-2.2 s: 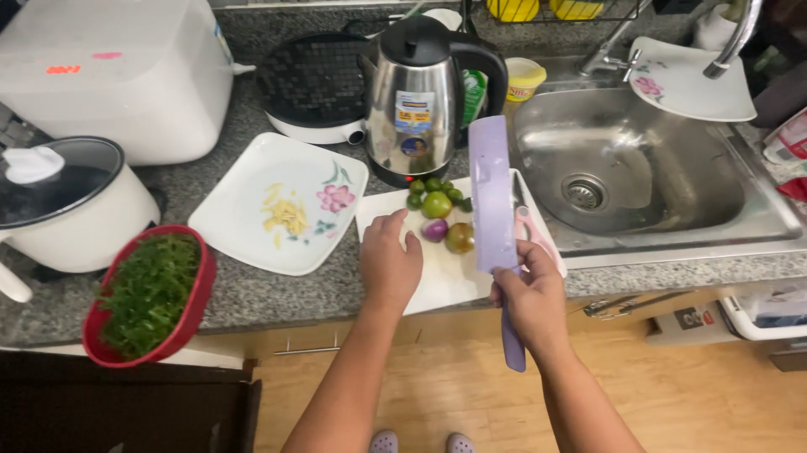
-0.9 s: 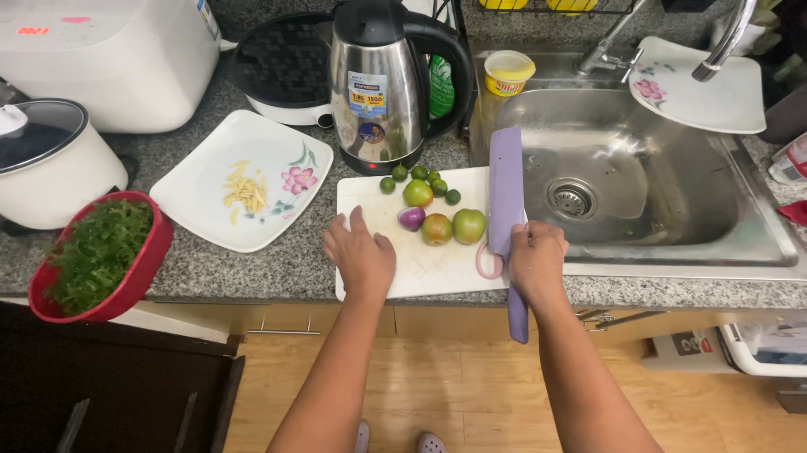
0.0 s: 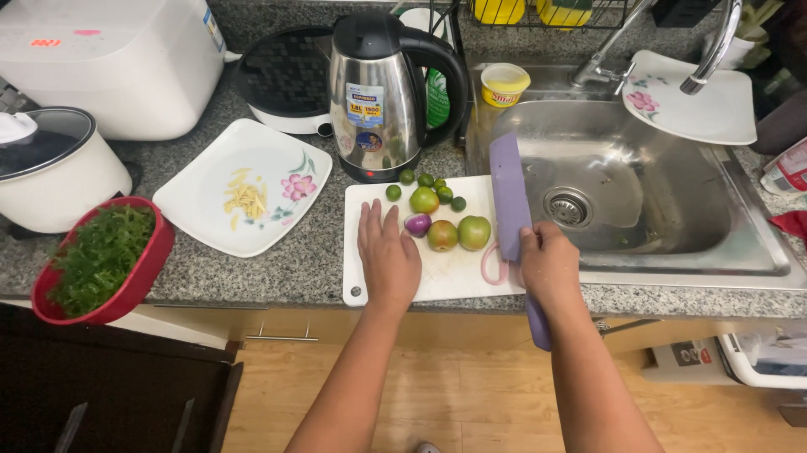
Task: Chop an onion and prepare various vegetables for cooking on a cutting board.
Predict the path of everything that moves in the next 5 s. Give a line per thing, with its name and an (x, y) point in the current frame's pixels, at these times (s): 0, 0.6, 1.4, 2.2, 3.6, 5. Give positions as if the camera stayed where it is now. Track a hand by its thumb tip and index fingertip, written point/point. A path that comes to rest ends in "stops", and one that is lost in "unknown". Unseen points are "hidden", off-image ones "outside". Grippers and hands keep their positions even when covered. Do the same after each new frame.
purple kitchen knife: (516, 226) (513, 235) (331, 230) (281, 213) (336, 242) (165, 231)
square floral plate with sliced garlic: (245, 187) (245, 187) (245, 187) (262, 188) (292, 227) (283, 230)
red bowl of leafy greens: (102, 260) (102, 260) (102, 260) (102, 260) (102, 260) (171, 222)
left hand: (406, 234)/(393, 209) (417, 235)/(404, 212) (283, 235)/(272, 214) (246, 242)/(241, 218) (263, 270)/(261, 257) (130, 217)/(123, 209)
right hand: (526, 230)/(530, 230) (526, 238)/(530, 233) (345, 234)/(347, 232) (291, 218)/(298, 219) (344, 248)/(355, 245) (139, 258)/(183, 237)

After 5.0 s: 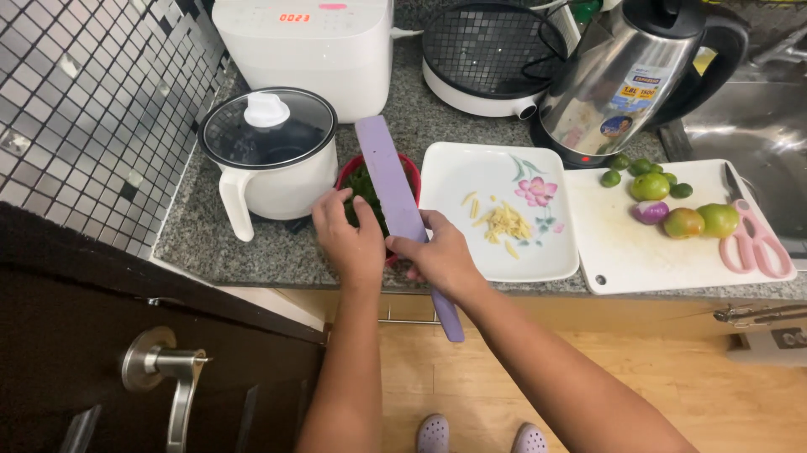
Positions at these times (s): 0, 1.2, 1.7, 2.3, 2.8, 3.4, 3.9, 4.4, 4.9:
purple kitchen knife: (402, 214) (537, 222) (618, 241) (730, 211) (710, 213) (703, 215) (701, 212) (712, 207) (716, 204)
red bowl of leafy greens: (377, 205) (359, 187) stops
small red onion: (651, 213) (651, 213) (651, 213) (651, 213) (651, 213) (650, 214) (643, 214) (636, 223) (625, 226)
left hand: (358, 199)/(348, 190) (491, 247)/(476, 203) (552, 254)/(540, 210) (638, 244)/(633, 211) (646, 237)/(640, 209) (650, 240)/(654, 205) (644, 231)/(649, 203) (638, 239)/(642, 217) (628, 242)/(631, 208)
right hand: (390, 242)/(406, 220) (566, 239)/(564, 242) (648, 258)/(649, 255) (764, 223)/(754, 225) (743, 234)/(732, 226) (727, 235)/(719, 228) (726, 233)/(718, 226) (734, 231)/(727, 218) (740, 231)/(732, 218)

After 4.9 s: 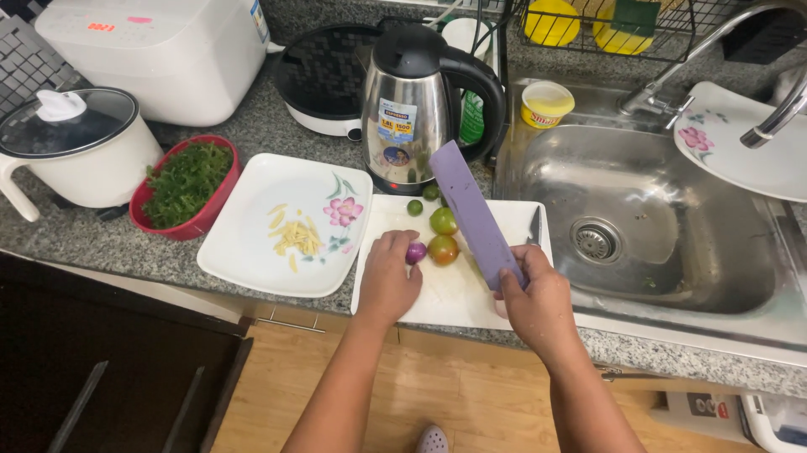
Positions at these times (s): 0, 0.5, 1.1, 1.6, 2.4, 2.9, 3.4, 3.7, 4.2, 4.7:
purple kitchen knife: (488, 240) (484, 253) (485, 258) (483, 258) (451, 271) (441, 275) (417, 282) (419, 283) (428, 284) (428, 290)
small red onion: (415, 253) (418, 256) hidden hidden (405, 256) (404, 260) (400, 261) (402, 258) (406, 263) (408, 267)
left hand: (415, 270)/(416, 236) (426, 276)/(427, 231) (461, 274)/(451, 237) (459, 277)/(447, 233) (414, 265)/(404, 245) (415, 266)/(403, 249) (405, 271)/(399, 257) (407, 269)/(399, 254) (413, 272)/(402, 257) (414, 277)/(405, 262)
right hand: (503, 270)/(504, 256) (500, 282)/(502, 268) (501, 287)/(503, 273) (498, 289)/(502, 273) (462, 310)/(468, 279) (458, 316)/(461, 281) (435, 330)/(431, 280) (440, 331)/(433, 281) (454, 333)/(444, 284) (456, 340)/(445, 292)

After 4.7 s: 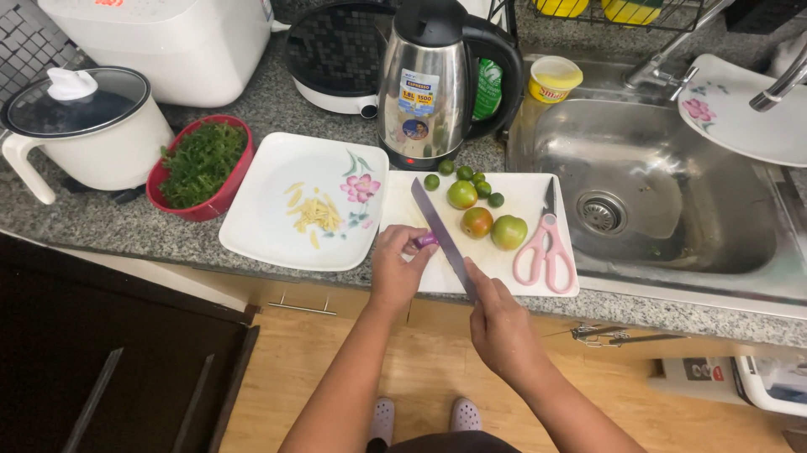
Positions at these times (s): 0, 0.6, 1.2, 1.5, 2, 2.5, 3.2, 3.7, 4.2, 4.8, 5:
purple kitchen knife: (453, 258) (447, 253) (436, 239) (429, 230) (427, 232) (454, 264) (451, 256) (453, 252) (453, 261) (456, 253) (466, 235)
left hand: (434, 248)/(425, 234) (433, 249)/(426, 238) (432, 250)/(425, 237) (432, 252)/(425, 237) (428, 247)/(419, 238) (428, 261)/(418, 238) (423, 255)/(418, 242) (422, 248)/(416, 233) (427, 256)/(423, 240) (421, 249)/(415, 225) (414, 242)/(414, 229)
right hand: (480, 305)/(470, 259) (475, 301)/(463, 256) (469, 290)/(451, 239) (458, 277)/(441, 230) (457, 281)/(441, 235) (476, 292)/(462, 249) (476, 292)/(462, 249) (480, 294)/(468, 250) (473, 292)/(462, 249) (476, 285)/(470, 245) (489, 281)/(482, 251)

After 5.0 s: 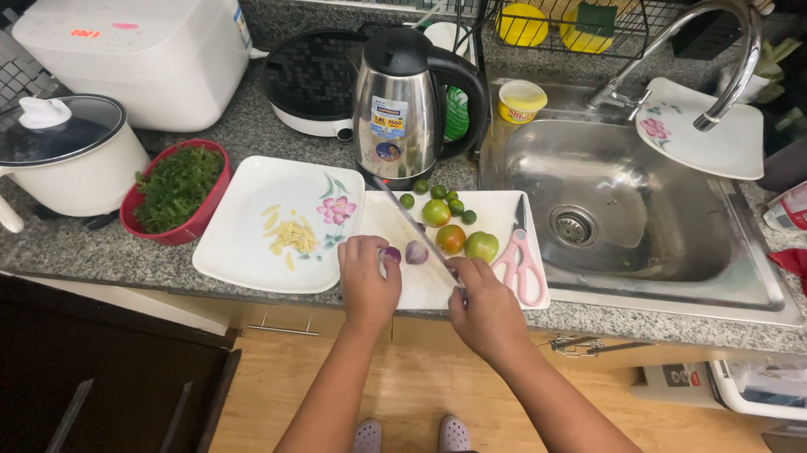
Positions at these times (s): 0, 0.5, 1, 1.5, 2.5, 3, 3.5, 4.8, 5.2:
purple kitchen knife: (434, 249) (426, 241) (421, 240) (423, 252) (428, 269) (424, 270) (420, 273) (404, 261) (406, 253)
left hand: (386, 257)/(385, 245) (394, 242)/(407, 219) (391, 241)/(404, 212) (394, 262)/(391, 248) (396, 277)/(386, 253) (401, 277)/(393, 249) (399, 271)/(394, 257) (399, 275)/(391, 262) (375, 264)/(375, 237)
right hand: (457, 293)/(450, 264) (450, 274)/(439, 249) (444, 271)/(431, 247) (447, 288)/(441, 260) (448, 306)/(443, 277) (446, 310)/(441, 273) (445, 313)/(434, 269) (426, 304)/(415, 259) (428, 292)/(424, 265)

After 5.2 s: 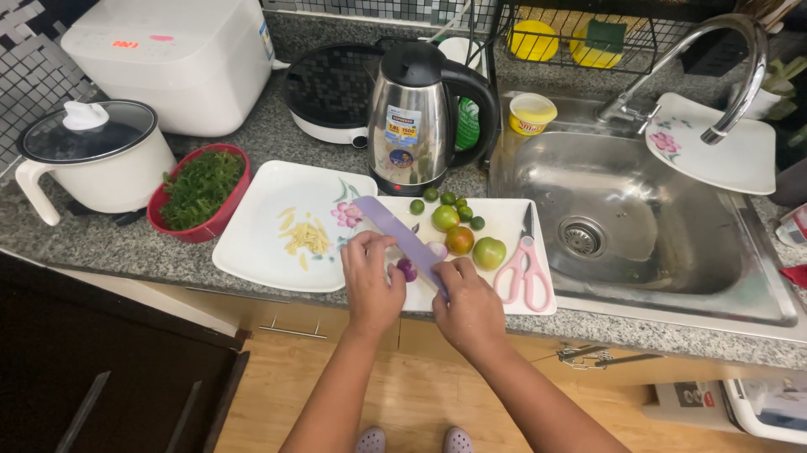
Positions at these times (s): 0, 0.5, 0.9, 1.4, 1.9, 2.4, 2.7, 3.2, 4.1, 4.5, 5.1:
purple kitchen knife: (420, 258) (433, 266) (434, 266) (429, 274) (424, 270) (421, 265) (424, 267) (423, 266) (428, 270) (431, 277) (425, 277)
left hand: (390, 267)/(391, 240) (410, 279)/(405, 266) (400, 273)/(398, 256) (406, 271)/(402, 258) (407, 274)/(403, 259) (409, 274)/(403, 260) (412, 276)/(407, 260) (413, 276)/(408, 264) (412, 277)/(407, 261) stops
right hand: (440, 296)/(437, 269) (452, 296)/(448, 276) (452, 295)/(448, 277) (446, 305)/(446, 283) (444, 305)/(442, 276) (441, 303)/(438, 272) (446, 305)/(443, 274) (442, 306)/(442, 276) (448, 312)/(446, 278) (451, 315)/(448, 285) (445, 320)/(444, 289)

